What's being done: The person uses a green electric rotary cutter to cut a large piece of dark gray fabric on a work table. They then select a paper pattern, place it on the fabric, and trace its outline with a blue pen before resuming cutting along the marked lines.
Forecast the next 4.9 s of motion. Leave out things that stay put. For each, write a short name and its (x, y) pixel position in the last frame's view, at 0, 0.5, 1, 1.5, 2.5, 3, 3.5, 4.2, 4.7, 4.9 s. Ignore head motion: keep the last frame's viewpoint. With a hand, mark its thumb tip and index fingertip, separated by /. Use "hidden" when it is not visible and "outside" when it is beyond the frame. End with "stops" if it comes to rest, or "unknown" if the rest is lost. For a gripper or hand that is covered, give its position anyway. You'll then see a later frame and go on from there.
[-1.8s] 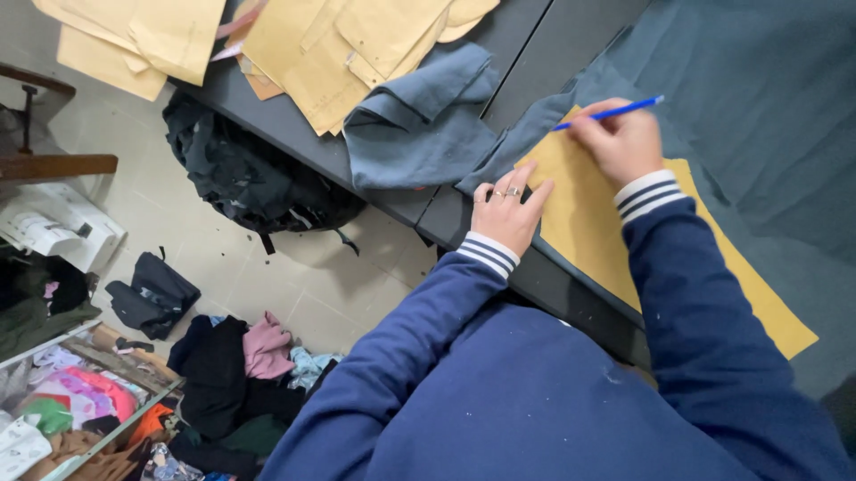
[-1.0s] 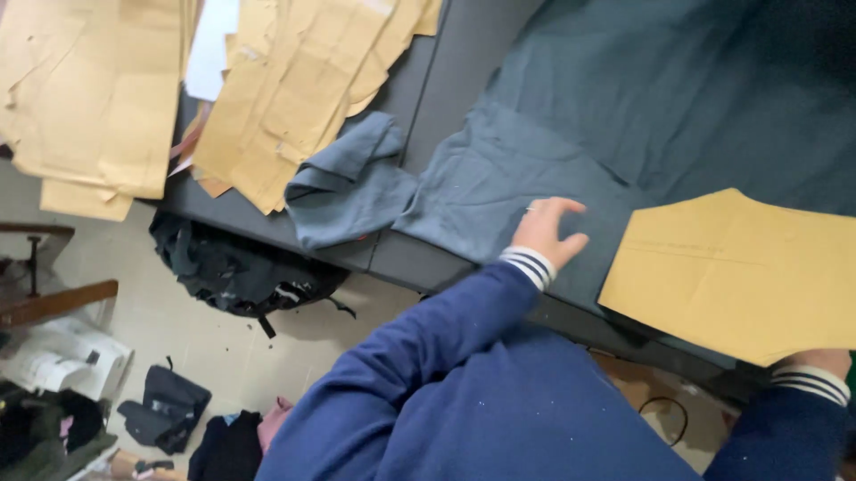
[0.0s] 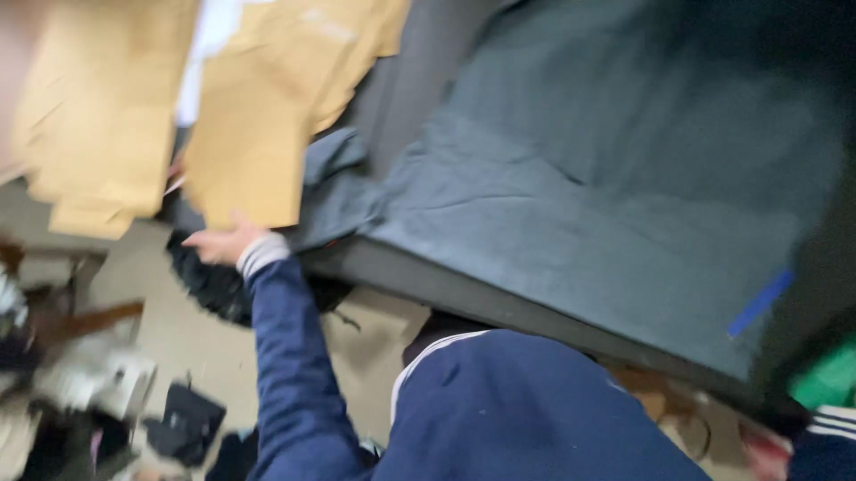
tan paper pattern piece: (250, 134) (264, 158) stops
green electric rotary cutter: (827, 378) (709, 458) (698, 410) (708, 386) (740, 330) (767, 309) (755, 277) (703, 230) (700, 223) (714, 231)
left hand: (233, 214)/(182, 243) (649, 317)/(671, 312) (649, 331)/(680, 327) (650, 332)/(676, 328) (650, 326)/(675, 326) (651, 316)/(656, 315) (652, 286)/(669, 274) (643, 283)/(668, 266) (601, 228)/(616, 212) (603, 229)/(612, 189)
right hand: outside/(850, 308) (695, 448)/(697, 436) (673, 402)/(693, 389) (683, 371)/(704, 370) (712, 317)/(728, 319) (752, 327)/(770, 303) (758, 312)/(762, 270) (709, 265)/(707, 220) (706, 255)/(707, 212) (725, 268)/(726, 225)

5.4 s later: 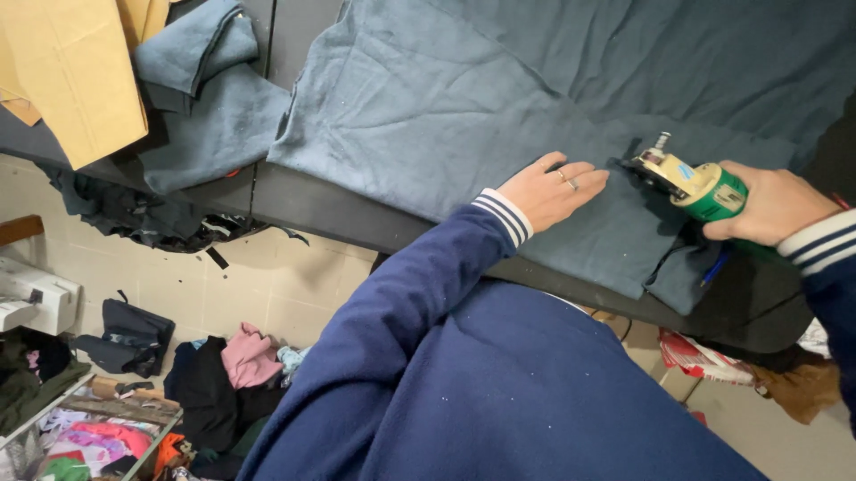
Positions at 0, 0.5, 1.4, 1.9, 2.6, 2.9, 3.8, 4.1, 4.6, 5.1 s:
green electric rotary cutter: (705, 190) (669, 168) (635, 146) (611, 131) (587, 101) (593, 83) (545, 53) (518, 53) (489, 45) (423, 25)
left hand: (573, 201)/(602, 181) (569, 199)/(599, 184) (529, 154)/(545, 141) (530, 160)/(544, 145) (522, 162)/(534, 152) (490, 135)/(501, 119) (478, 129)/(489, 113) (477, 128)/(488, 110) (382, 103)/(375, 74) (375, 103)/(363, 68)
right hand: (708, 234)/(715, 185) (674, 212)/(680, 158) (639, 188)/(649, 131) (609, 174)/(619, 127) (580, 143)/(592, 103) (595, 128)/(604, 86) (566, 96)/(560, 38) (534, 96)/(532, 41) (505, 89)/(505, 31) (434, 70)/(440, 24)

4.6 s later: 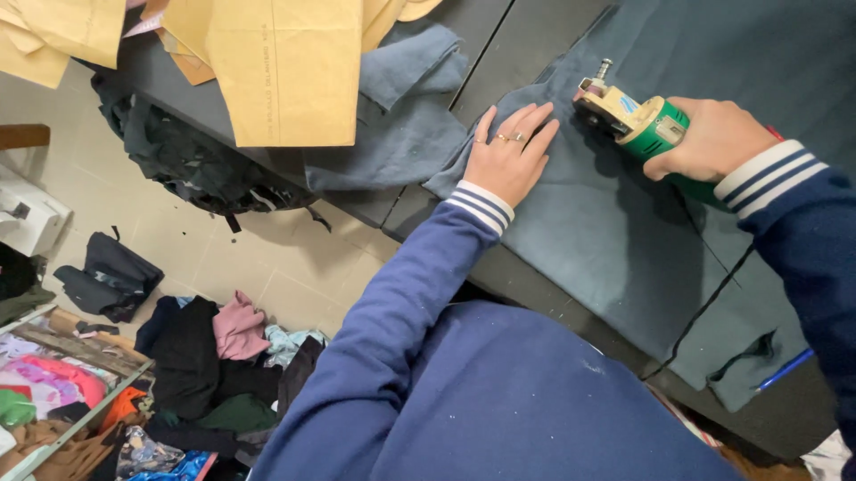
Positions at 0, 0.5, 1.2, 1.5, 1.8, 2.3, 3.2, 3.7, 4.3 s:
green electric rotary cutter: (649, 128) (606, 95) (811, 296) (805, 387) (804, 389) (812, 359) (748, 315) (708, 288) (717, 279)
left hand: (541, 153)/(553, 127) (533, 150)/(542, 118) (522, 171)/(521, 124) (631, 323)/(658, 301) (690, 348)/(714, 335) (699, 355)/(728, 344) (699, 359)/(715, 350) (688, 359)/(701, 352) (614, 276)/(631, 267)
right hand: (656, 174)/(665, 120) (606, 140)/(617, 98) (781, 336)/(796, 282) (802, 424)/(791, 369) (811, 426)/(799, 378) (814, 395)/(805, 343) (757, 351)/(749, 304) (718, 325)/(715, 280) (724, 316)/(714, 266)

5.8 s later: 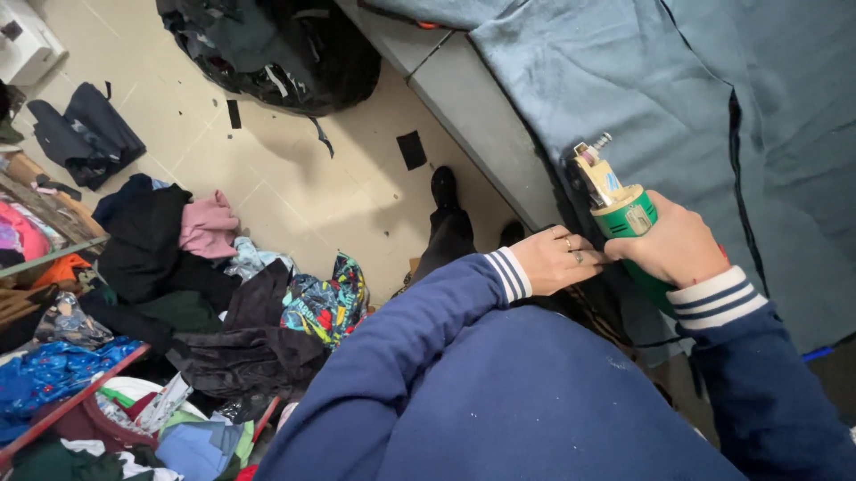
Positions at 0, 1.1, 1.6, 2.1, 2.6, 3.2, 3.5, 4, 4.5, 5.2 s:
green electric rotary cutter: (622, 214) (626, 242) (612, 206) (597, 208) (553, 251) (571, 216) (585, 187) (561, 160) (473, 158) (503, 126)
left hand: (574, 274)/(597, 265) (553, 167)/(531, 76) (544, 138)/(526, 66) (525, 170)/(534, 94) (511, 165)/(537, 157) (507, 167)/(524, 166) (504, 171)/(525, 167) (478, 109)/(490, 105) (458, 98)/(469, 100) (449, 99)/(464, 101)
right hand: (610, 250)/(630, 215) (612, 271)/(633, 235) (598, 237)/(618, 205) (582, 238)/(607, 202) (527, 263)/(555, 243) (545, 230)/(576, 208) (560, 206)/(591, 178) (541, 184)/(569, 157) (451, 136)/(468, 154) (498, 97)/(503, 115)

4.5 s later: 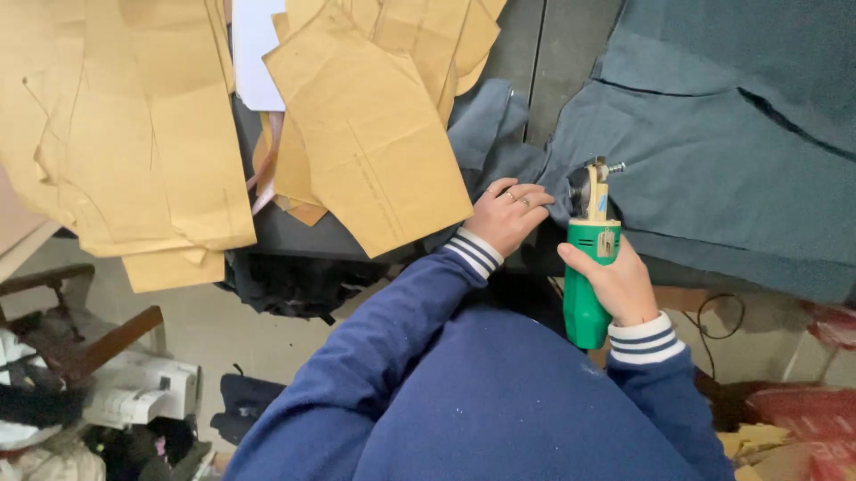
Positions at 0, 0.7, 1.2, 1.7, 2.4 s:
green electric rotary cutter: (591, 250) (595, 213) (618, 167) (726, 251) (821, 351)
dark gray fabric offcut strip: (682, 254) (682, 254) (682, 254) (510, 285) hidden
left hand: (535, 220)/(543, 213) (530, 227)/(541, 217) (530, 229)/(541, 221) (328, 301)/(337, 303) (712, 115)/(705, 100)
right hand: (564, 253)/(579, 246) (574, 202)/(582, 203) (595, 153)/(600, 159) (709, 266)/(695, 246) (803, 356)/(788, 337)

